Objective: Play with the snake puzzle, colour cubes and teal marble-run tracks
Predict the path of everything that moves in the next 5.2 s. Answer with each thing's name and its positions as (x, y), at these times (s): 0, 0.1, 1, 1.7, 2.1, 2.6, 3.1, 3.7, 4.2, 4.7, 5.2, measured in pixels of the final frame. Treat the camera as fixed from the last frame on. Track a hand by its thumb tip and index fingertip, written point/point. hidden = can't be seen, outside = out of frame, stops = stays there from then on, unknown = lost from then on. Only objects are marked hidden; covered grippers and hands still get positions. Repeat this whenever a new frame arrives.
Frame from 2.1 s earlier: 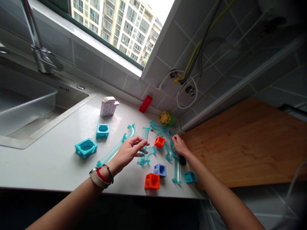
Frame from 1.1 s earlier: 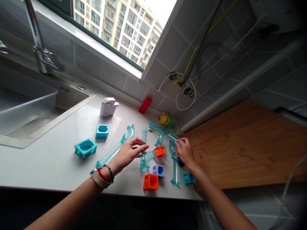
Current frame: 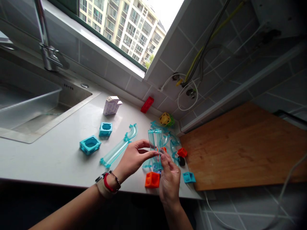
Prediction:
clear teal straight track: (152, 146) (152, 146) (153, 157) (159, 164) (156, 158) (157, 179) (159, 163) (164, 140) (156, 107) (152, 112) (150, 112)
clear teal straight track: (159, 146) (159, 146) (162, 161) (166, 166) (162, 155) (162, 170) (162, 159) (166, 138) (157, 106) (153, 111) (150, 111)
left hand: (160, 154)/(156, 149) (160, 154)/(156, 149) (158, 172)/(160, 142) (158, 179)/(159, 146) (147, 159)/(152, 135) (147, 199)/(158, 152) (148, 167)/(151, 146) (159, 163)/(155, 138) (154, 159)/(156, 156) stops
right hand: (163, 156)/(160, 153) (163, 156)/(159, 154) (167, 175)/(173, 165) (166, 188)/(174, 164) (166, 182)/(176, 162) (168, 189)/(177, 167) (169, 182)/(172, 164) (168, 145)/(166, 136) (157, 110)/(159, 107) (153, 113)/(154, 111) (151, 114)/(152, 113)

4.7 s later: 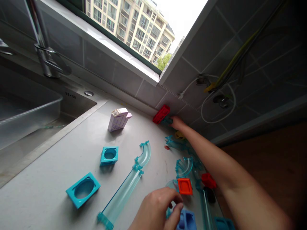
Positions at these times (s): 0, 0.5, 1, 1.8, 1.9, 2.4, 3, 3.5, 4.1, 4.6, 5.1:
clear teal straight track: (167, 121) (164, 122) (167, 124) (168, 124) (168, 124) (168, 124) (168, 124) (168, 124) (166, 125) (149, 129) (147, 129)
clear teal straight track: (168, 120) (164, 121) (167, 122) (169, 122) (169, 122) (169, 122) (169, 122) (169, 122) (167, 124) (149, 128) (148, 127)
yellow and green cube pair: (180, 135) (180, 135) (180, 135) (180, 135) (180, 135) (184, 133) (177, 138) (177, 138) (177, 138) (177, 138) (172, 129)
left hand: (180, 210)/(184, 209) (179, 209)/(183, 209) (178, 208)/(182, 210) (179, 209)/(182, 211) (179, 209)/(182, 211) (179, 209)/(182, 213) (179, 210)/(182, 213) (179, 212)/(183, 214) stops
right hand: (168, 123)/(169, 120) (165, 125)/(167, 123) (167, 122)/(169, 118) (170, 119)/(173, 109) (173, 120)/(175, 114) (181, 133)/(181, 128) (176, 118)/(180, 112) (169, 119)/(170, 112) (170, 129)/(171, 126) (154, 128)/(156, 127) unknown

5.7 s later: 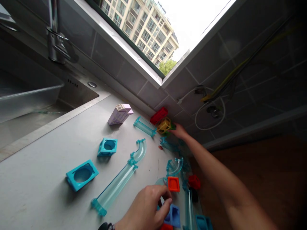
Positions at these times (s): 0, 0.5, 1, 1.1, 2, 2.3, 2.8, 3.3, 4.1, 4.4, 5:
yellow and green cube pair: (166, 127) (162, 124) (161, 125) (161, 125) (173, 134) (177, 135) stops
tall red block: (159, 116) (159, 116) (159, 116) (157, 115) (170, 125) stops
long clear teal straight track: (115, 188) (115, 188) (115, 188) (115, 188) (115, 188) (115, 188) (115, 188) (115, 188) (115, 188) (115, 188) (108, 201)
left hand: (169, 202)/(172, 206) (168, 202)/(172, 205) (169, 203)/(172, 206) (169, 203)/(173, 206) (169, 203)/(171, 207) (168, 202)/(169, 205) (168, 201)/(168, 202) (166, 206)/(165, 205) (139, 161)/(139, 148) (142, 166)/(139, 152) (142, 170)/(141, 152)
right hand: (168, 131)/(170, 124) (165, 130)/(168, 116) (161, 126)/(166, 113) (162, 127)/(165, 118) (174, 132)/(176, 128) (182, 143)/(187, 135) outside/(213, 225) outside unknown

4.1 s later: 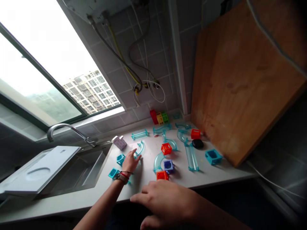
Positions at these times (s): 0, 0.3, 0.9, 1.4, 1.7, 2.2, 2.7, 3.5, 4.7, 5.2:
teal cube: (120, 159) (120, 159) (120, 159) (120, 159) (120, 159) (120, 159) (120, 159) (143, 153) (155, 148) (159, 149)
teal cube: (114, 174) (114, 174) (114, 174) (114, 174) (114, 174) (114, 174) (114, 174) (134, 162) (159, 156) (163, 160)
clear teal curved track: (141, 148) (141, 148) (141, 150) (141, 151) (140, 153) (140, 153) (138, 154) (141, 140) (138, 129) (140, 130)
long clear teal straight track: (130, 180) (130, 180) (131, 179) (131, 177) (132, 171) (130, 172) (132, 165) (135, 153) (145, 148) (148, 151)
left hand: (141, 155)/(138, 150) (141, 156)/(138, 151) (143, 158)/(138, 151) (142, 155)/(139, 150) (140, 154)/(139, 152) (138, 157)/(140, 154) (136, 156)/(140, 152) (142, 145)/(142, 143) (136, 132)/(135, 131) (139, 132)/(139, 134)
right hand: outside/(130, 202) (151, 207)/(146, 182) (160, 205)/(152, 182) (165, 208)/(156, 181) (166, 204)/(157, 181) (164, 202)/(155, 179) (163, 206)/(155, 181) (155, 181)/(150, 162) (156, 163)/(164, 138) (159, 156)/(163, 139)

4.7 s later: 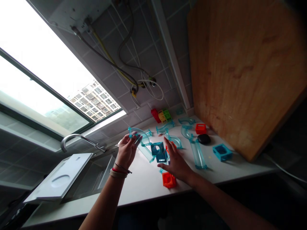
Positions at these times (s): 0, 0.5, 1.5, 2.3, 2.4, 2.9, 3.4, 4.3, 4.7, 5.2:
teal cube: (157, 149) (162, 150) (170, 139) (169, 139) (169, 139) (162, 142) (150, 141) (148, 150) (145, 149) (146, 148)
teal cube: (162, 157) (166, 161) (170, 154) (171, 154) (171, 153) (158, 155) (141, 146) (145, 154) stops
clear teal curved track: (138, 131) (141, 132) (152, 154) stops
long clear teal straight track: (146, 150) (150, 153) (132, 153) (140, 155) stops
left hand: (135, 136)/(133, 135) (137, 135)/(138, 137) (149, 159)/(151, 162) (147, 160)/(153, 153) (147, 158)/(152, 149) (169, 155)/(168, 146) (152, 153)/(147, 141) (156, 163)/(145, 146) (157, 163)/(147, 147) (158, 164)/(149, 147)
right hand: (160, 164)/(165, 138) (160, 158)/(163, 140) (171, 145)/(175, 136) (172, 142)/(172, 139) (173, 141)/(173, 138) (168, 152)/(174, 140) (165, 152)/(167, 141) (166, 162)/(160, 145) (165, 161)/(160, 143) (164, 158)/(164, 143)

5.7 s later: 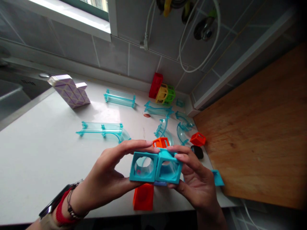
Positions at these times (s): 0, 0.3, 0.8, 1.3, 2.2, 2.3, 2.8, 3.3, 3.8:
teal cube: (169, 168) (170, 171) (168, 169) (168, 166) (177, 166) (177, 166) (174, 158) (173, 163) (170, 163)
teal cube: (143, 167) (144, 168) (142, 161) (142, 152) (158, 171) (157, 171) (150, 157) (152, 161) (151, 161)
left hand: (147, 179)/(149, 145) (150, 186)/(150, 139) (146, 174)/(149, 146) (153, 168)/(146, 145) (147, 177)/(158, 156) (147, 175)/(161, 159) (148, 176)/(149, 142) (150, 176)/(153, 145) (149, 172)/(155, 149)
right hand: (168, 184)/(177, 158) (169, 188)/(181, 169) (173, 189)/(185, 161) (160, 181)/(173, 155) (174, 169)/(182, 149) (175, 167)/(179, 149) (170, 176)/(187, 147) (174, 170)/(174, 150) (171, 160)/(172, 151)

